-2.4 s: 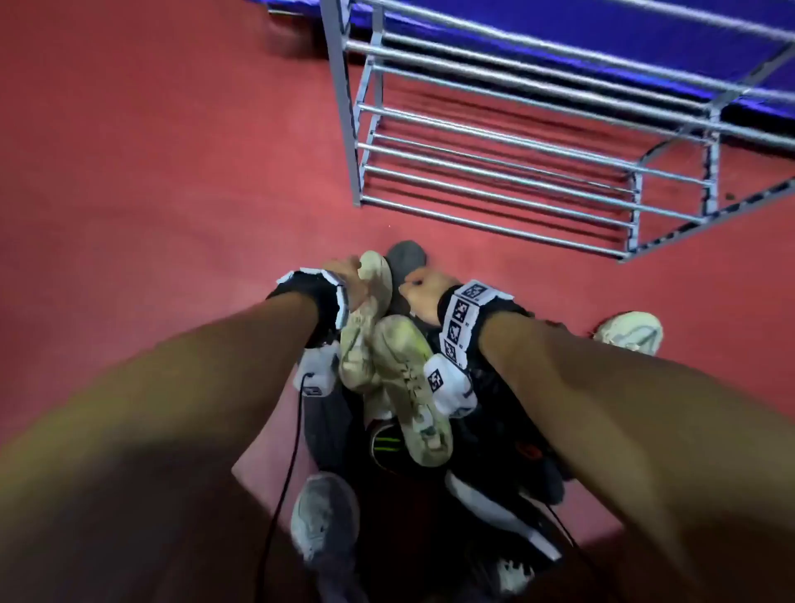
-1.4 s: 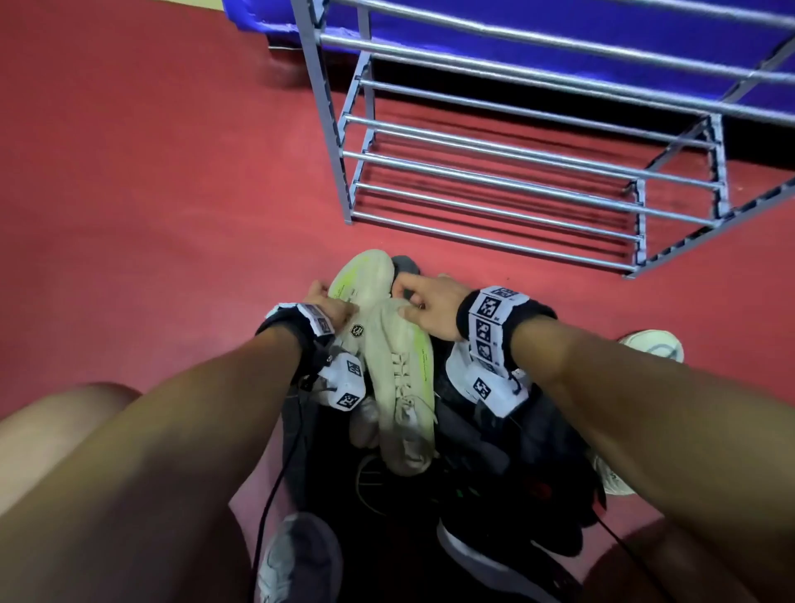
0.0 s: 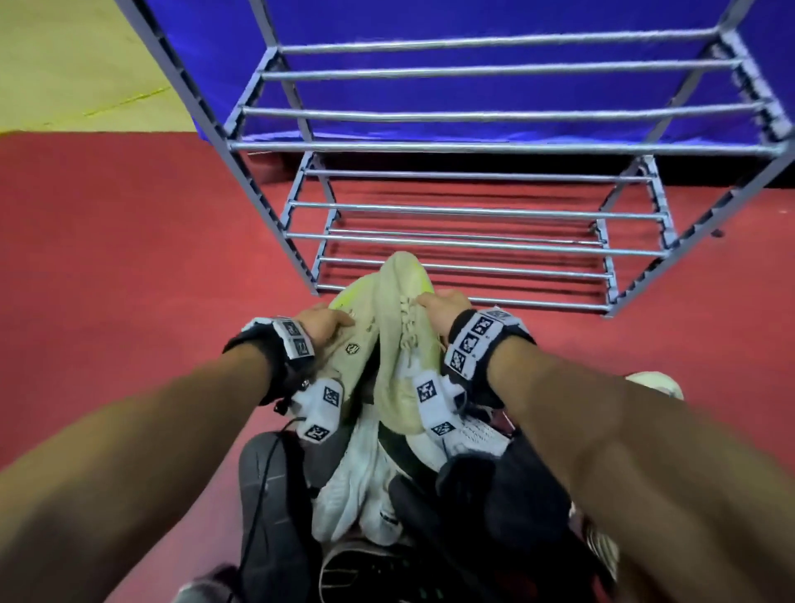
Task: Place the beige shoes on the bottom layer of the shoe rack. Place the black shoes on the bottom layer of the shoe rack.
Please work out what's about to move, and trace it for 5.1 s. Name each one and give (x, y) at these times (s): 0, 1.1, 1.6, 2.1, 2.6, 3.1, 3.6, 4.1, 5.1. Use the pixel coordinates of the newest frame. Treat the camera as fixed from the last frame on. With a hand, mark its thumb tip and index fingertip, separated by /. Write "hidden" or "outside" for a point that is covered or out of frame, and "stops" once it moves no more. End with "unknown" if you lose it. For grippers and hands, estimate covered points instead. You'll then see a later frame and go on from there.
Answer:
beige sneaker with lime accents: (348, 336) (344, 301) (351, 294) (351, 268) (341, 260) (352, 248) (344, 245) stops
beige sneaker with lime accents: (405, 342) (425, 289) (400, 295) (399, 254) (398, 259) (394, 252) stops
left hand: (352, 318)/(346, 320) (327, 304)/(336, 278) (343, 299)/(336, 307) (349, 277)/(344, 263) (341, 303)/(333, 280) (337, 292)/(333, 272) (328, 285)/(324, 269) (328, 284)/(321, 271) (371, 308)/(369, 303)
right hand: (416, 298)/(425, 307) (442, 276)/(442, 276) (390, 289)/(413, 288) (408, 265)/(421, 251) (385, 285)/(418, 273) (401, 290)/(403, 272) (406, 271)/(410, 254) (401, 286)/(406, 270) (420, 323)/(428, 302)

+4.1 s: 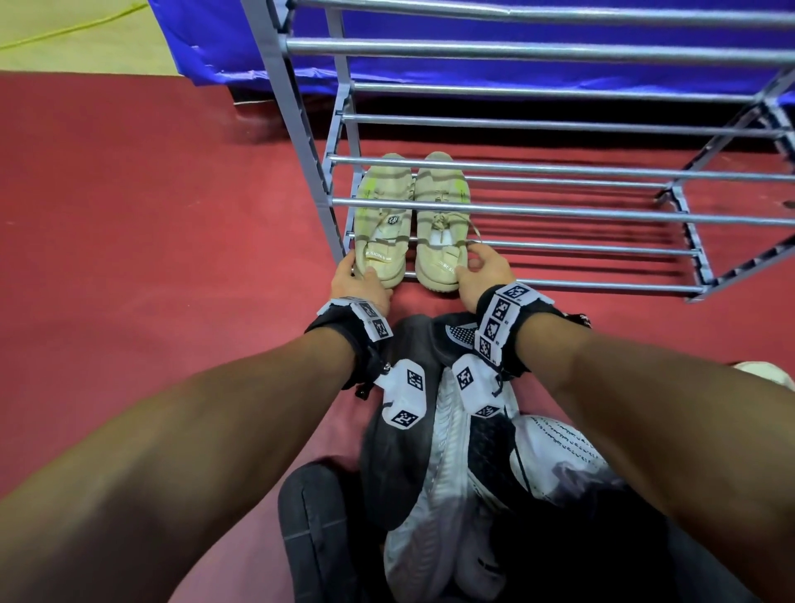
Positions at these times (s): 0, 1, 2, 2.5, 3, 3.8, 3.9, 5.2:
black and grey knit sneaker: (465, 338) (465, 338) (491, 350) (494, 345) (500, 356) (528, 369) (530, 368) (552, 392)
black shoe with orange chevrons: (397, 435) (397, 435) (394, 434) (395, 434) (394, 431) (404, 489) stops
left hand: (369, 267)/(356, 251) (439, 297)/(435, 291) (429, 383)/(401, 341) (399, 379)/(391, 378) (414, 335)/(383, 319) (541, 393)/(546, 389) (542, 389)/(546, 387) (530, 335)/(516, 347)
right hand: (463, 268)/(464, 248) (505, 315)/(505, 288) (485, 380)/(468, 316) (490, 379)/(492, 303) (507, 373)/(513, 340) (610, 438)/(643, 420) (625, 432)/(652, 411) (672, 309)/(673, 307)

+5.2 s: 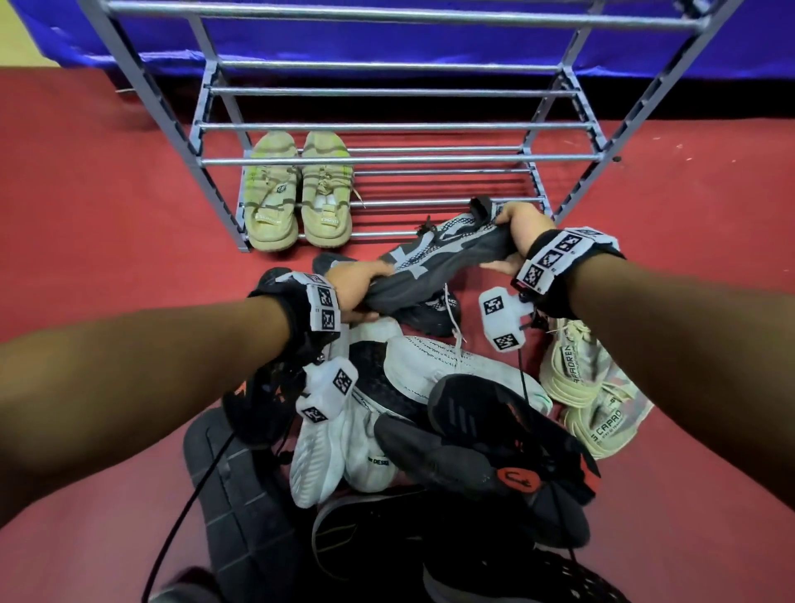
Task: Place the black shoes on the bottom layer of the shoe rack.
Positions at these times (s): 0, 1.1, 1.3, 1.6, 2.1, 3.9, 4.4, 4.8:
black and grey knit sneaker: (416, 311) (414, 321) (413, 322) (399, 281) (422, 255) (428, 188) (440, 190) (467, 173)
black and grey knit sneaker: (437, 255) (401, 281) (409, 286) (434, 232) (450, 208) (489, 194) (494, 193) (515, 184)
right hand: (494, 229)/(497, 229) (463, 286)/(461, 289) (482, 310)/(474, 303) (506, 280)/(485, 265) (471, 254)/(470, 252) (511, 235)/(509, 242) (497, 229)/(502, 240) (514, 224)/(529, 221)

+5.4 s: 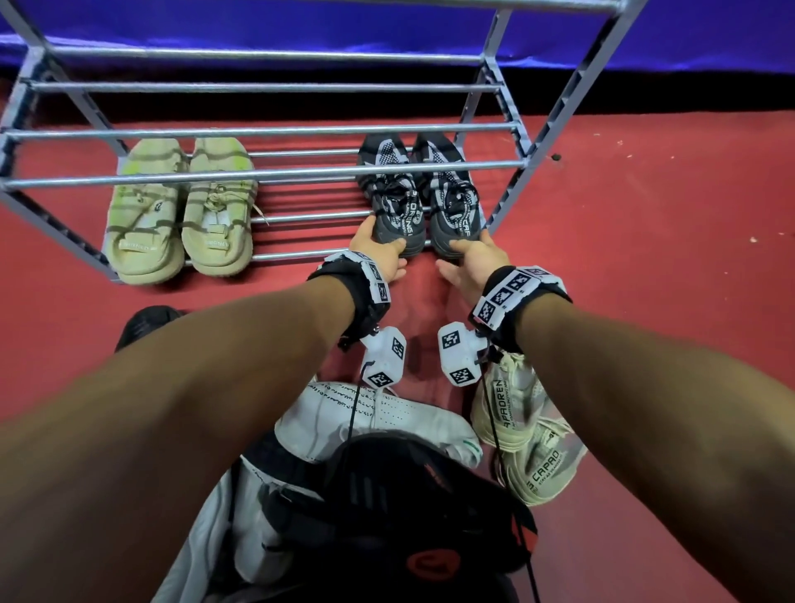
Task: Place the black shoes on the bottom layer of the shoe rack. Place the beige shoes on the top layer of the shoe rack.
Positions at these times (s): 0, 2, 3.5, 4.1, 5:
black and grey knit sneaker: (391, 195) (387, 176) stops
beige sneaker with pink and grey panels: (507, 398) (501, 361) (259, 355) (165, 222) (124, 162)
beige sneaker with pink and grey panels: (544, 454) (555, 419) (346, 326) (296, 224) (222, 147)
left hand: (403, 244)/(373, 217) (490, 388)/(481, 329) (246, 358)/(241, 290) (126, 249)/(120, 179) (154, 207)/(133, 165)
right hand: (447, 243)/(458, 228) (550, 384)/(566, 392) (354, 388)/(369, 340) (331, 296)/(317, 262) (247, 192)/(274, 131)

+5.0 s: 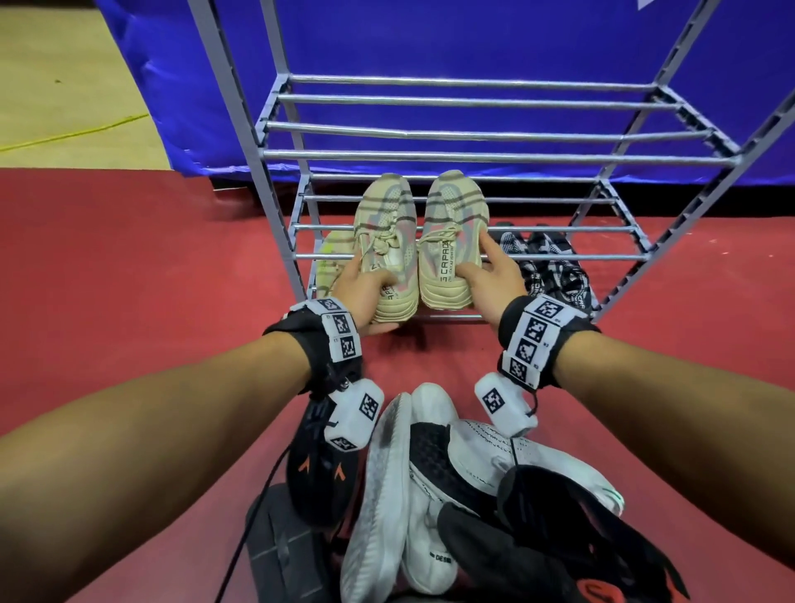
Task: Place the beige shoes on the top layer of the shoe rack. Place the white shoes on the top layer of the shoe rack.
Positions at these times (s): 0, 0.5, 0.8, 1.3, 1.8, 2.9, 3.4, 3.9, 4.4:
beige sneaker with pink and grey panels: (386, 246) (347, 228) (345, 227) (328, 214) (324, 211) (333, 210) (338, 220) stops
beige sneaker with pink and grey panels: (452, 240) (413, 230) (412, 231) (392, 215) (383, 212) (391, 211) (393, 217) stops
left hand: (396, 274)/(374, 247) (353, 250)/(333, 234) (362, 257)/(330, 251) (336, 233)/(313, 226) (327, 232)/(307, 227) (342, 232)/(302, 223) (384, 314)/(381, 307) (394, 386)/(361, 354) (410, 380)/(385, 367)
right hand: (454, 268)/(467, 229) (419, 241)/(421, 225) (417, 265)/(431, 249) (396, 234)/(403, 230) (380, 237)/(388, 228) (377, 258)/(405, 218) (410, 348)/(417, 300) (397, 407)/(395, 394) (443, 434)/(435, 416)

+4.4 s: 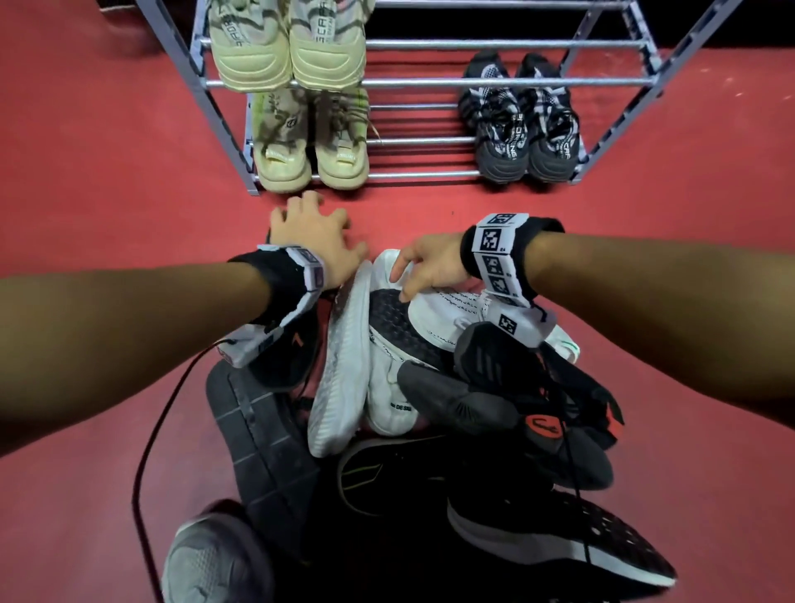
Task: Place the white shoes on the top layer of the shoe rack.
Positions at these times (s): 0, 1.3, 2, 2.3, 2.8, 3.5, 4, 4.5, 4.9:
white sneaker with ribbed sole: (340, 358) (339, 257) (337, 299) (314, 346) (314, 355) (315, 356) (299, 340) (299, 333) (297, 303)
white knit sneaker with green accents: (478, 320) (472, 197) (428, 247) (443, 234) (488, 219) (516, 294) stops
white sneaker with ribbed sole: (391, 358) (391, 358) (391, 358) (391, 358) (391, 358) (391, 358) (386, 314) (381, 247) (404, 197)
left hand: (367, 244)/(341, 233) (316, 153)/(331, 149) (328, 195)/(347, 186) (350, 257)/(363, 244) (381, 257)/(365, 269) (386, 267)/(373, 261) (367, 222)/(355, 223) (308, 252)/(313, 236) (308, 200)/(295, 188)
right hand: (402, 297)/(396, 281) (479, 92)/(474, 105) (452, 193)/(449, 152) (471, 182)/(458, 126) (497, 165)/(487, 114) (421, 251)/(416, 234) (385, 239)/(388, 238) (399, 178)/(393, 176) (438, 121)/(427, 132)

